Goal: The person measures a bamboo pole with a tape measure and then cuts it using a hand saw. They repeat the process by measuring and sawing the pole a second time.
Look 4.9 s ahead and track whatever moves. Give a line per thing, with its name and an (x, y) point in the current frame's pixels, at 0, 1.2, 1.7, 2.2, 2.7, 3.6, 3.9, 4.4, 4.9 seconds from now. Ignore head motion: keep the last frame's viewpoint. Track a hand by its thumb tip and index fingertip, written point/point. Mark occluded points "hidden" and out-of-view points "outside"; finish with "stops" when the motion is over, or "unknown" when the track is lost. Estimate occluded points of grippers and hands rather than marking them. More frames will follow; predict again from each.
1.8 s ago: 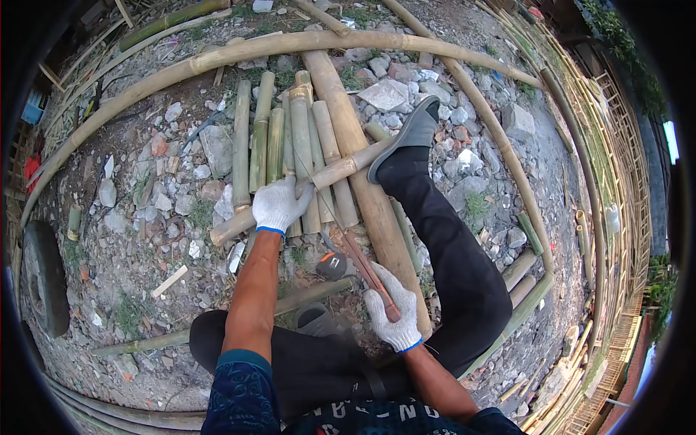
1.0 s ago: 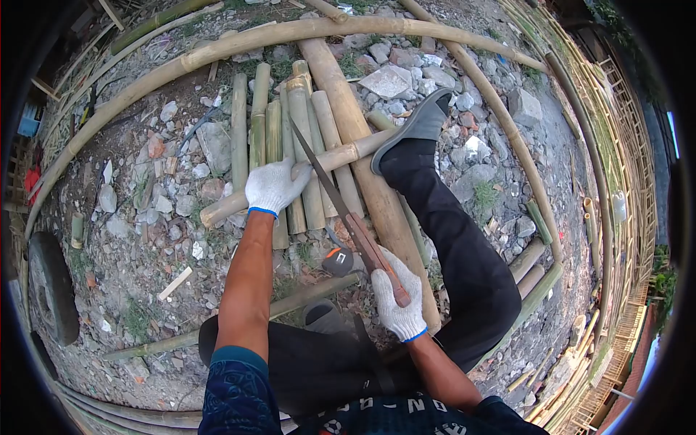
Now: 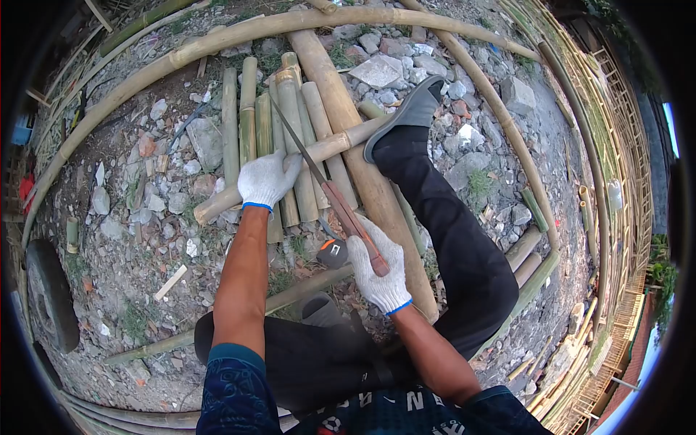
hand saw with wooden handle: (327, 188) (332, 198) (311, 162) (303, 147) (330, 208) (331, 204) (312, 170) (324, 192) (300, 144)
short tan bamboo pole: (304, 161) (298, 162) (296, 163) (294, 152) (294, 157) (290, 149) stops
left hand: (298, 157)/(282, 161) (289, 153)/(281, 165) (285, 154)/(279, 165) (285, 146)/(277, 156) (286, 149)/(277, 157) (278, 144)/(272, 149) stops
right hand: (351, 241)/(360, 217) (352, 246)/(359, 225) (331, 209)/(338, 192) (329, 194)/(336, 178) (355, 264)/(361, 242) (351, 253)/(351, 228) (336, 217)/(340, 199) (343, 239)/(345, 219) (320, 187)/(325, 175)

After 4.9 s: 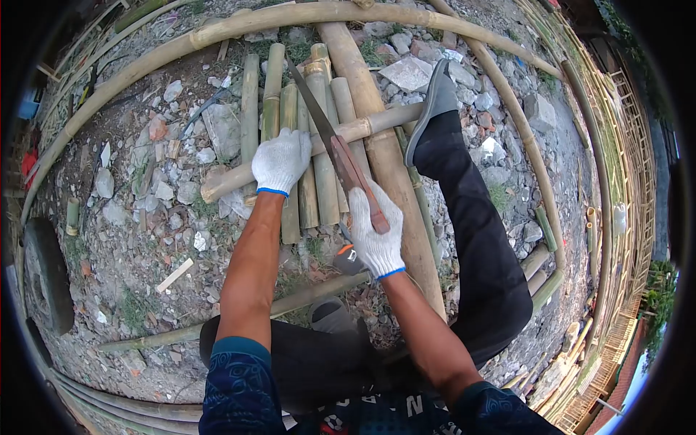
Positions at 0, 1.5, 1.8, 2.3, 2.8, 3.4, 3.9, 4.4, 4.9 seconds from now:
hand saw with wooden handle: (335, 146) (353, 186) (365, 211) (342, 165) (324, 119) (360, 195) (319, 109) (336, 149) (357, 185)
short tan bamboo pole: (315, 144) (313, 139) (313, 138) (314, 136) (311, 133) (307, 130) (307, 126) stops
left hand: (301, 137)/(295, 143) (298, 133)/(291, 140) (298, 127)/(290, 139) (298, 131)/(292, 139) (293, 127)/(286, 135) (292, 129)/(285, 138) (293, 117)/(286, 128) (290, 110)/(284, 120) (286, 115)/(281, 125)
right hand: (354, 195)/(358, 181) (371, 243)/(379, 218) (376, 256)/(384, 226) (362, 218)/(368, 201) (341, 171)/(349, 162) (374, 238)/(380, 212) (336, 158)/(343, 152) (358, 202)/(366, 183) (369, 223)/(371, 197)

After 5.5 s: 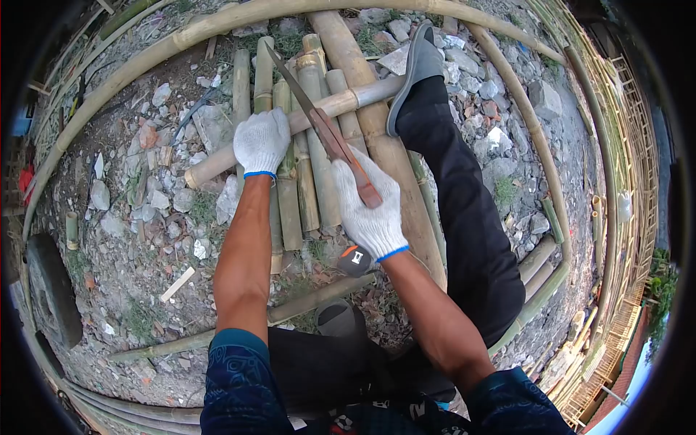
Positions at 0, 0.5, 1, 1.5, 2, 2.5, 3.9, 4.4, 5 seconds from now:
hand saw with wooden handle: (315, 117) (357, 198) (322, 141) (345, 169) (348, 180) (348, 185) (321, 143) (321, 141) (356, 212)
short tan bamboo pole: (299, 121) (299, 121) (312, 107) (307, 123) (305, 117) (304, 112) (311, 125) (314, 122) (295, 127)
left hand: (280, 112)/(274, 125) (274, 113)/(269, 125) (277, 107)/(271, 119) (293, 118)/(280, 124) (302, 120)/(276, 121) (297, 112)/(269, 115) (297, 127)/(273, 135) (297, 125)/(274, 135) (281, 126)/(270, 137)
right hand: (339, 171)/(346, 151) (374, 233)/(373, 202) (336, 199)/(350, 171) (365, 229)/(378, 198) (365, 243)/(377, 211) (362, 252)/(375, 218) (340, 205)/(352, 179) (337, 200)/(349, 177) (368, 266)/(379, 230)

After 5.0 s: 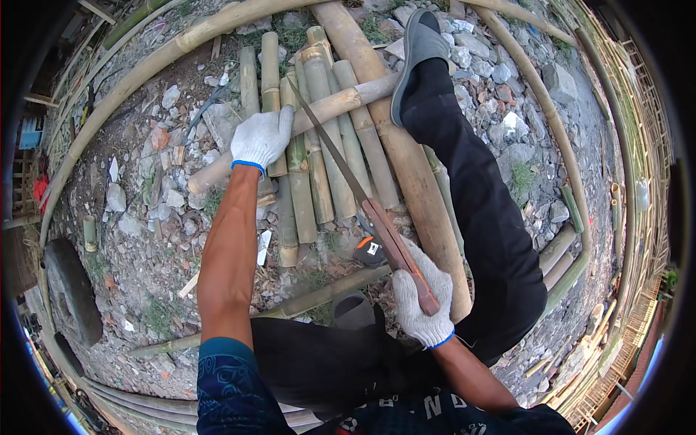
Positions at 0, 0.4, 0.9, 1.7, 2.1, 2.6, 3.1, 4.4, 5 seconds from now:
hand saw with wooden handle: (365, 202) (353, 175) (307, 103) (334, 118) (328, 123) (347, 172) (320, 115) (352, 188) (301, 101)
short tan bamboo pole: (303, 120) (306, 118) (314, 114) (315, 129) (324, 121) (313, 121) (317, 118) (295, 122) (293, 118)
left hand: (289, 120)/(279, 130) (287, 119)/(282, 123) (284, 125)/(278, 129) (310, 118)/(284, 122) (305, 129)/(284, 138) (305, 117)/(285, 133) (305, 121)/(288, 133) (281, 114)/(274, 123) (274, 120)/(267, 133)
right hand: (379, 258)/(389, 221) (374, 221)/(378, 194) (323, 153)/(327, 140) (364, 169)/(366, 149) (354, 174)/(360, 150) (371, 236)/(379, 209) (343, 167)/(347, 153) (383, 241)/(379, 214) (318, 130)/(321, 121)

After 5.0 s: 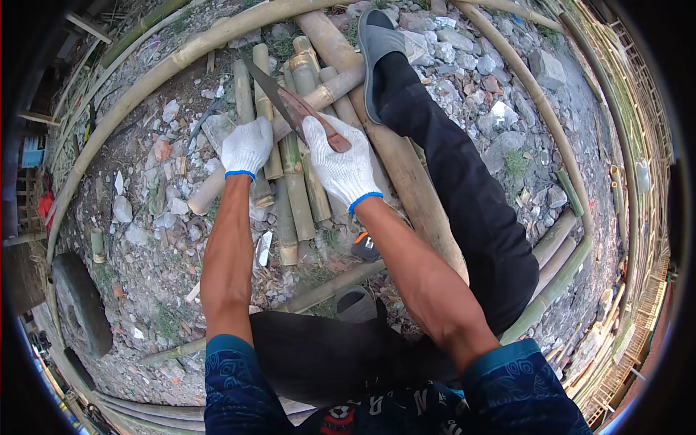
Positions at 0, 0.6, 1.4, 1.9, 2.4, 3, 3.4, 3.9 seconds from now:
hand saw with wooden handle: (287, 104) (344, 197) (335, 146) (329, 151) (307, 139) (343, 183) (351, 193) (358, 184)
short tan bamboo pole: (285, 123) (288, 124) (298, 127) (305, 122) (297, 123) stops
left hand: (268, 126)/(262, 139) (270, 121)/(265, 134) (276, 123)/(269, 134) (293, 130)/(275, 135) (290, 119)/(277, 136) (279, 114)/(273, 128) (274, 116)/(269, 121) (281, 121)/(275, 134)
right hand: (304, 129)/(307, 122) (370, 236)/(370, 204) (366, 191)/(370, 169) (360, 207)/(366, 179) (333, 188)/(341, 162) (366, 226)/(365, 192) (362, 217)/(366, 187) (400, 246)/(402, 216)

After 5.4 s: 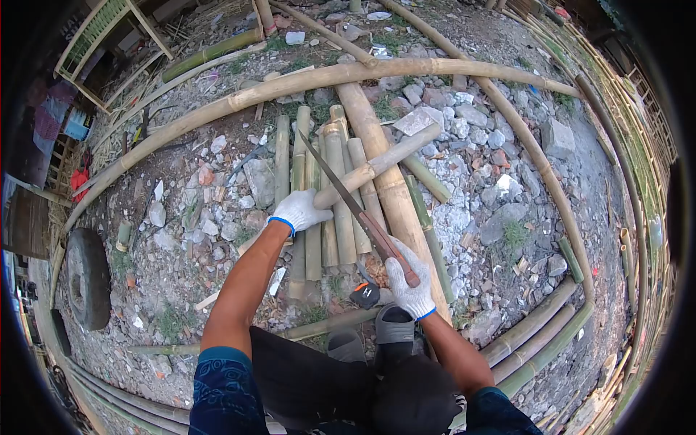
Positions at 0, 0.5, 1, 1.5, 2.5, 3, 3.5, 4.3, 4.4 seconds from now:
hand saw with wooden handle: (360, 215) (358, 181) (495, 242) (495, 261) (496, 292) stops
short tan bamboo pole: (359, 177) (369, 168) (359, 119) (440, 143) (494, 220) (471, 232) (456, 255) (522, 271) (525, 270)
left hand: (331, 212)/(312, 199) (324, 218)/(313, 208) (347, 210)/(330, 201) (462, 259)/(436, 228) (374, 312)/(374, 302) (370, 307)/(373, 300) (367, 163)/(372, 163) (334, 274)/(343, 271) (342, 272)/(350, 266)
right hand: (388, 260)/(393, 240) (373, 220)/(374, 204) (477, 278)/(493, 263) (457, 286)/(482, 258) (483, 314)/(493, 306) (473, 327)/(470, 323) (483, 379)/(468, 363) (504, 333)/(508, 334) (508, 333)/(511, 335)

